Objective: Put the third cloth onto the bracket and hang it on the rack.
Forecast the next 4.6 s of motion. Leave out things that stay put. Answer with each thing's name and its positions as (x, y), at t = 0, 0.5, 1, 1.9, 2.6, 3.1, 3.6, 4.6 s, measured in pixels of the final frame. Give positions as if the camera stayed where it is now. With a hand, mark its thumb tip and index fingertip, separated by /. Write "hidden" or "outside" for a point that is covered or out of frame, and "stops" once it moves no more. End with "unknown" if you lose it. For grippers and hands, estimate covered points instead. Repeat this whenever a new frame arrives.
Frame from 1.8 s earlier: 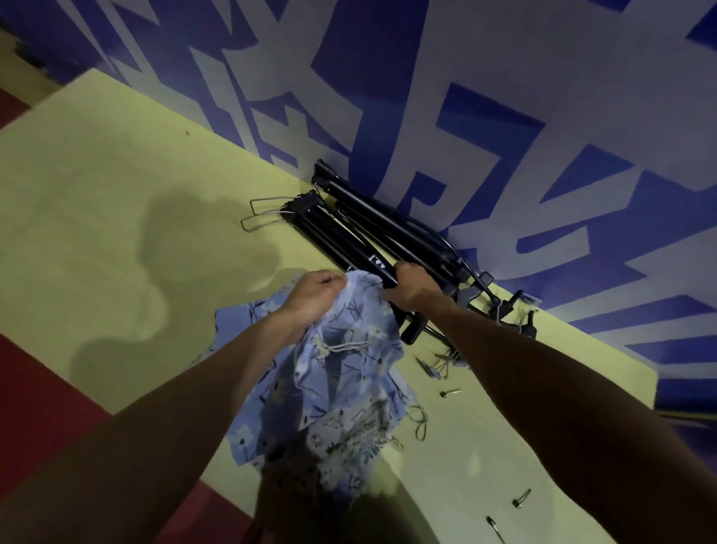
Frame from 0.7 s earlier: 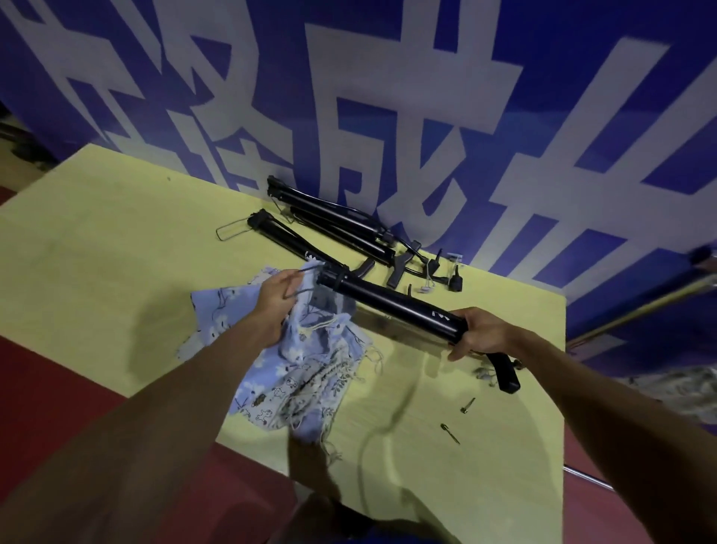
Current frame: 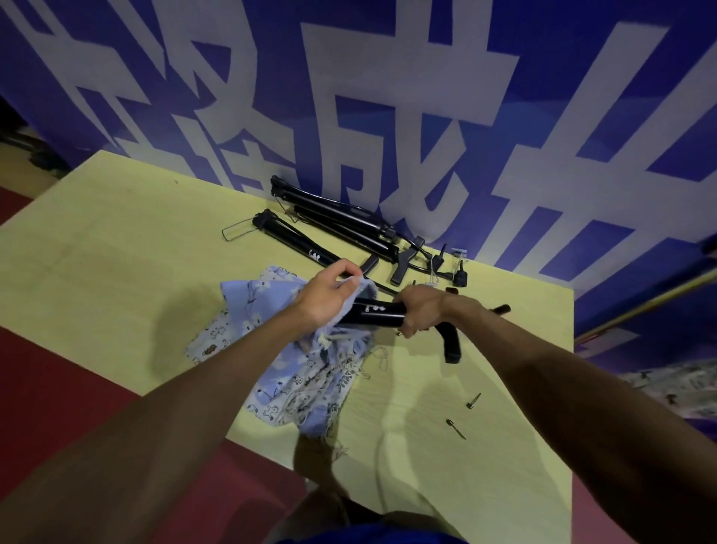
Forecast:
blue floral drawstring bag: (289, 342) (307, 354) (320, 354) (379, 266) (509, 292) (590, 348) (681, 440) (700, 440)
black hand pump with white logo: (370, 313) (350, 324) (357, 325) (487, 237) (701, 261) outside outside outside
left hand: (357, 276)/(362, 279) (326, 269)/(332, 272) (333, 262)/(337, 261) (465, 160)/(426, 101) (662, 228)/(612, 213) outside outside outside
right hand: (405, 336)/(401, 326) (366, 329)/(352, 314) (367, 337)/(361, 345) (401, 61)/(396, 90) outside outside outside outside

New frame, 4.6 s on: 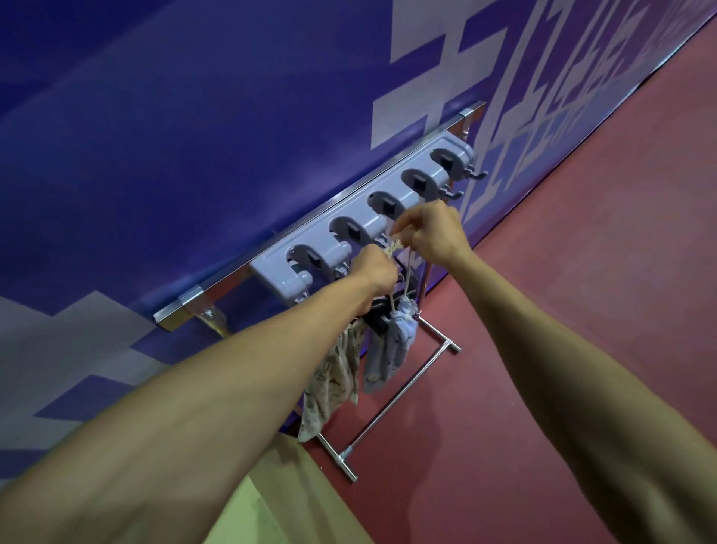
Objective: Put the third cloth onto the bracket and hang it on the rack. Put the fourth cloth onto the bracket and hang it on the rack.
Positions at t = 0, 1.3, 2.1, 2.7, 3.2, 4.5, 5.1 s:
blue floral drawstring bag: (391, 345) (401, 335) (401, 335) (401, 335) hidden hidden hidden
black hand pump with white logo: (379, 317) (350, 350) hidden hidden hidden hidden hidden
left hand: (390, 263)/(391, 277) (204, 317)/(209, 297) outside outside outside unknown
right hand: (402, 234)/(394, 234) (259, 273)/(248, 267) outside outside outside unknown

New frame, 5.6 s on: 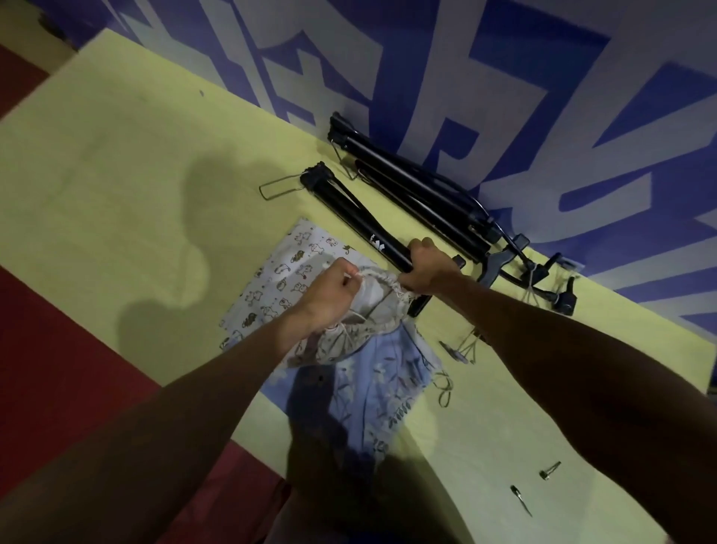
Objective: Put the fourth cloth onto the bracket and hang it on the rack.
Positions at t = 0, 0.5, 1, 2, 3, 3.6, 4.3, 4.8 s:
white animal-print drawstring bag: (347, 325) (355, 359) (351, 378) (365, 419) (391, 375) (388, 380) (372, 353) (371, 401)
black hand pump with white logo: (362, 222) (433, 266) (526, 392) (479, 377) (457, 348) (459, 354) (459, 354) (457, 337)
left hand: (359, 273)/(360, 277) (366, 304)/(367, 297) (369, 303)/(373, 299) (438, 309)/(434, 317) (434, 309)/(435, 300) (405, 311)/(402, 311) (423, 308)/(429, 295) (422, 294)/(447, 299)
right hand: (396, 278)/(412, 251) (493, 336)/(481, 301) (610, 438)/(586, 411) (516, 416)/(511, 389) (465, 344)/(451, 327) (478, 348)/(485, 343) (457, 325)/(445, 322) (471, 300)/(466, 297)

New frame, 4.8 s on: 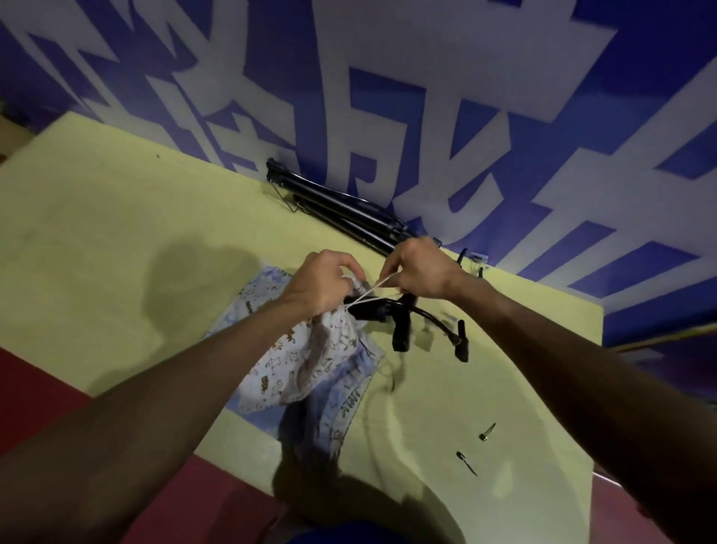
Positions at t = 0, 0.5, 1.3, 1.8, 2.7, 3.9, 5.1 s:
white animal-print drawstring bag: (297, 357) (348, 278) (484, 271) (612, 344) (671, 422) (655, 463) outside
black hand pump with white logo: (372, 310) (422, 265) outside outside outside outside outside
left hand: (342, 281)/(362, 282) (357, 201)/(381, 192) outside outside outside outside outside
right hand: (381, 281)/(379, 281) (396, 121)/(409, 160) outside outside outside outside outside

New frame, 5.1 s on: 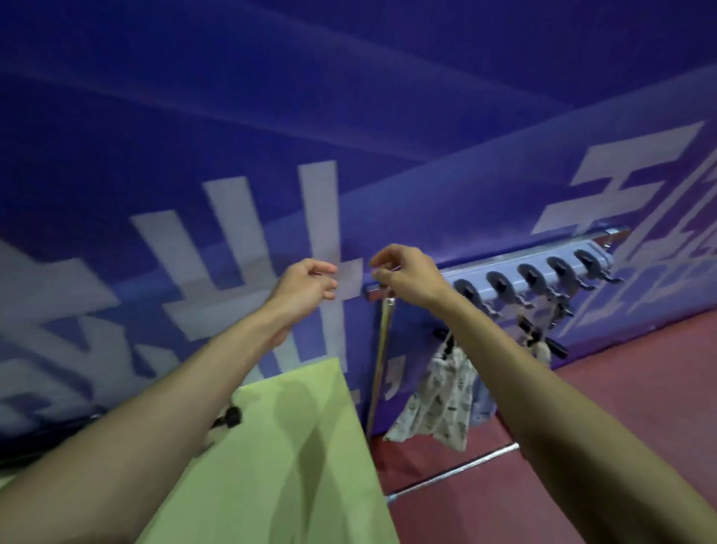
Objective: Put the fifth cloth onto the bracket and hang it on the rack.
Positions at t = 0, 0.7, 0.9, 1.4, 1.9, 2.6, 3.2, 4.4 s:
long black hand pump: outside outside outside outside outside outside outside (43, 417)
left hand: (332, 283)/(337, 270) outside outside outside outside outside outside outside
right hand: (377, 273)/(370, 268) (113, 469)/(118, 458) (133, 511)/(141, 499) outside outside outside (72, 438)/(65, 443) (114, 456)/(107, 427)

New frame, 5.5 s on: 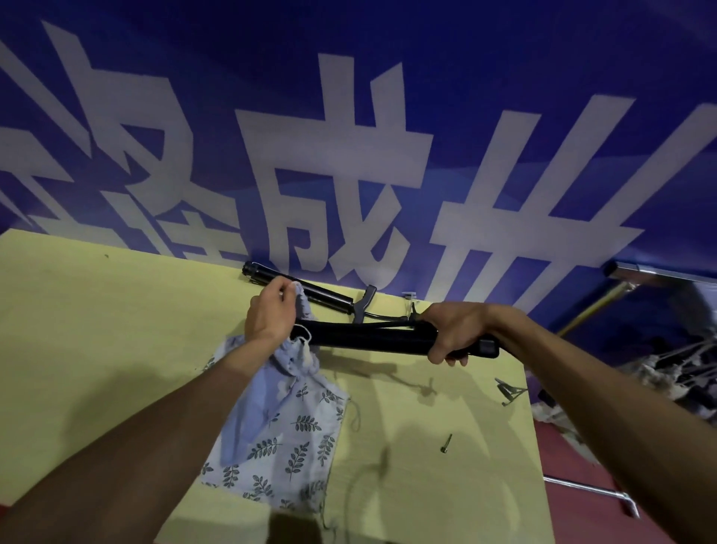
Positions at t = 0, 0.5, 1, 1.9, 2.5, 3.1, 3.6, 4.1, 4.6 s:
blue floral drawstring bag: (267, 376) (291, 342) (291, 343) (301, 348) (304, 346) (357, 269) (478, 274) outside outside
long black hand pump: (375, 338) (386, 342) (357, 357) (379, 381) (379, 381) (416, 199) (587, 202) outside outside
left hand: (291, 282)/(294, 291) (367, 301)/(370, 310) (345, 303)/(349, 309) (356, 332)/(358, 338) (358, 320)/(357, 314) (362, 180)/(375, 168) (550, 174)/(536, 181) outside outside
right hand: (434, 358)/(421, 346) (413, 359)/(412, 352) (356, 379)/(357, 348) (376, 369)/(383, 366) (376, 344)/(374, 350) (388, 144)/(389, 162) (576, 116)/(575, 126) outside outside

